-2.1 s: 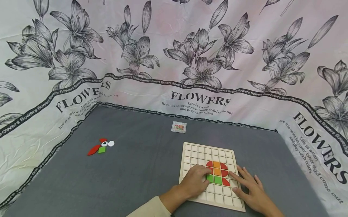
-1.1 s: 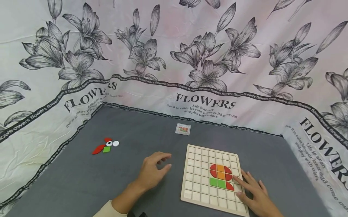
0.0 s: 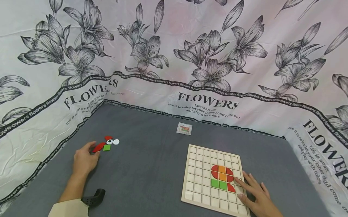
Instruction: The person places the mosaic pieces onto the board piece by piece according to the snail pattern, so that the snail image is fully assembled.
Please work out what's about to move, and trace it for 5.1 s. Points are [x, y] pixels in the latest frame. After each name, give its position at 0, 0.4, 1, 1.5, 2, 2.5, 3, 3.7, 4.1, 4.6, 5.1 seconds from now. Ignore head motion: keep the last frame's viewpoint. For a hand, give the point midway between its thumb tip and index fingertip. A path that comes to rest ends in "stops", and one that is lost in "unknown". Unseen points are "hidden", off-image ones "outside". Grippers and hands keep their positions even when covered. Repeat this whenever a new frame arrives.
red quarter-circle tile: [97, 149] [97, 151] [96, 152] [95, 151] [104, 147] [135, 149] [167, 159] [196, 172] [205, 178] [207, 181] [207, 181]
left hand: [101, 146] [103, 146] [101, 147] [100, 147] [107, 144] [138, 146] [170, 155] [199, 168] [210, 174] [211, 176] [207, 172]

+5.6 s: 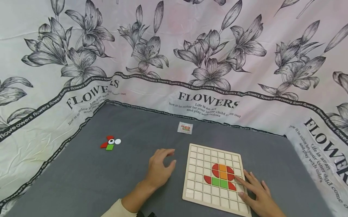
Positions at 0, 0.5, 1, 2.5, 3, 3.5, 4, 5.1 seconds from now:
green square tile: [110, 147] [110, 147] [110, 147] [114, 146] [114, 146] [130, 146] [159, 149] [202, 167]
left hand: [178, 155] [142, 145] [107, 140] [117, 147] [115, 146] [132, 146] [161, 150] [204, 166]

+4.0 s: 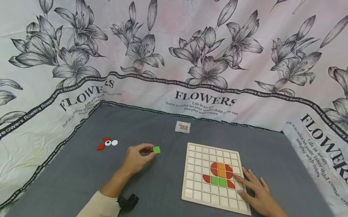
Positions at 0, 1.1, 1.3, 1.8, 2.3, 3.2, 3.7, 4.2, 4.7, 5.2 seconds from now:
green square tile: [157, 149] [200, 166] [203, 168] [206, 170] stops
left hand: [158, 150] [202, 165] [205, 166] [207, 168] [204, 164] [139, 142] [105, 141] [106, 143] [103, 144] [108, 143]

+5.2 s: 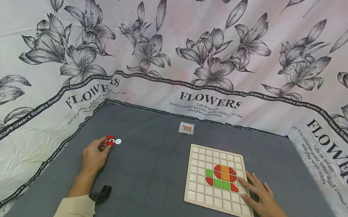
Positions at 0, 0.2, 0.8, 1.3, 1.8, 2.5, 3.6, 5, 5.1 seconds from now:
red curved wedge tile: [110, 143] [117, 143] [143, 140] [171, 143] [192, 150] [208, 162] [209, 166] stops
left hand: [112, 141] [118, 141] [144, 138] [173, 140] [194, 147] [211, 158] [206, 154] [113, 130] [110, 132]

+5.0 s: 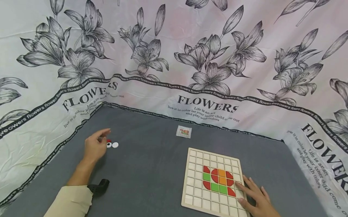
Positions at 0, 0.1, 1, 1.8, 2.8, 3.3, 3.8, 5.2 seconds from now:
red rounded tile: [109, 141] [109, 141] [108, 142] [119, 138] [167, 146] [185, 153] [196, 162] [200, 168]
left hand: [110, 133] [107, 135] [111, 140] [123, 136] [172, 146] [191, 152] [201, 159] [187, 151]

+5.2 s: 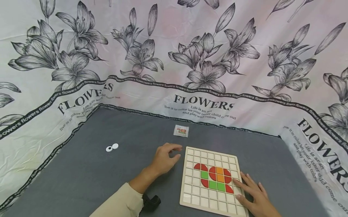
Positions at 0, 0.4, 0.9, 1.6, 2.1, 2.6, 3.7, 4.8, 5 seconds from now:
white round eye piece: [115, 146] [115, 146] [115, 146] [116, 147] [119, 148] [123, 148] [135, 143] [186, 146] [194, 148]
left hand: [184, 150] [157, 145] [130, 141] [121, 143] [120, 144] [127, 145] [139, 141] [189, 143] [197, 145]

